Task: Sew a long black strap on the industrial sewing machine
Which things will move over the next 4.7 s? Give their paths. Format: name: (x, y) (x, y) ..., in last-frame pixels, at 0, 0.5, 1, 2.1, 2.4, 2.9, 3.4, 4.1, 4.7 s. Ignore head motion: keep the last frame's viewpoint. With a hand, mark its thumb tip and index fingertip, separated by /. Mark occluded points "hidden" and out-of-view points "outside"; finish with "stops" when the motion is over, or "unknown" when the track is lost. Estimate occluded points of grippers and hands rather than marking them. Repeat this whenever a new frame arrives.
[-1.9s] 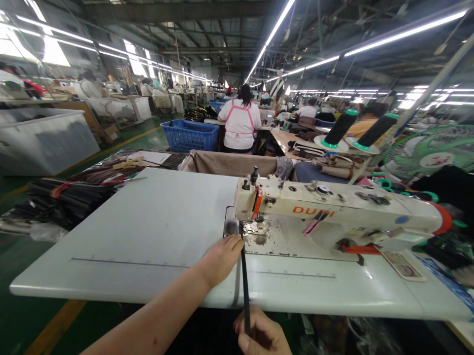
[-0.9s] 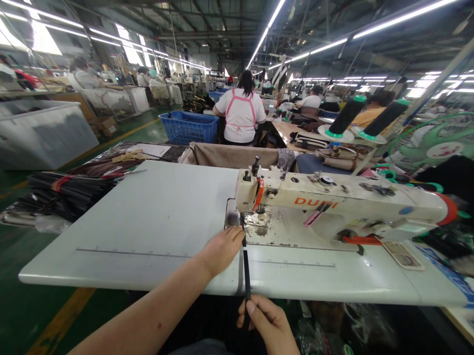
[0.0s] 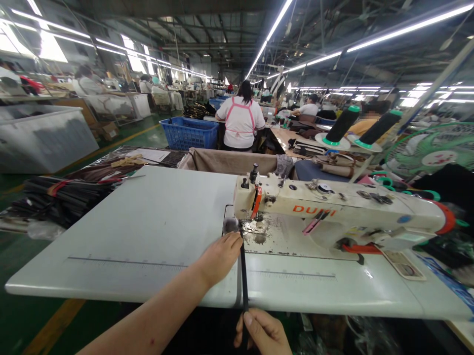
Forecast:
long black strap: (244, 274) (245, 275) (245, 276) (244, 276) (245, 276) (246, 275) (244, 262) (244, 276) (245, 277)
right hand: (245, 311)/(236, 333) (243, 319)/(237, 337) (243, 309)/(236, 316) (244, 310)/(236, 333) (246, 312)/(238, 336) (239, 316)/(244, 323) (237, 283)/(238, 284) (243, 306)/(237, 324) (243, 315)/(236, 340)

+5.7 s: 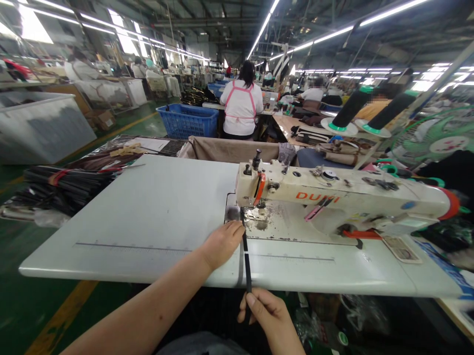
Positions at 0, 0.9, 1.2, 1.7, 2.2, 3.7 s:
right hand: (246, 293)/(240, 311) (247, 291)/(239, 309) (247, 297)/(241, 316) (248, 291)/(240, 291) (246, 295)/(239, 312) (245, 296)/(239, 298)

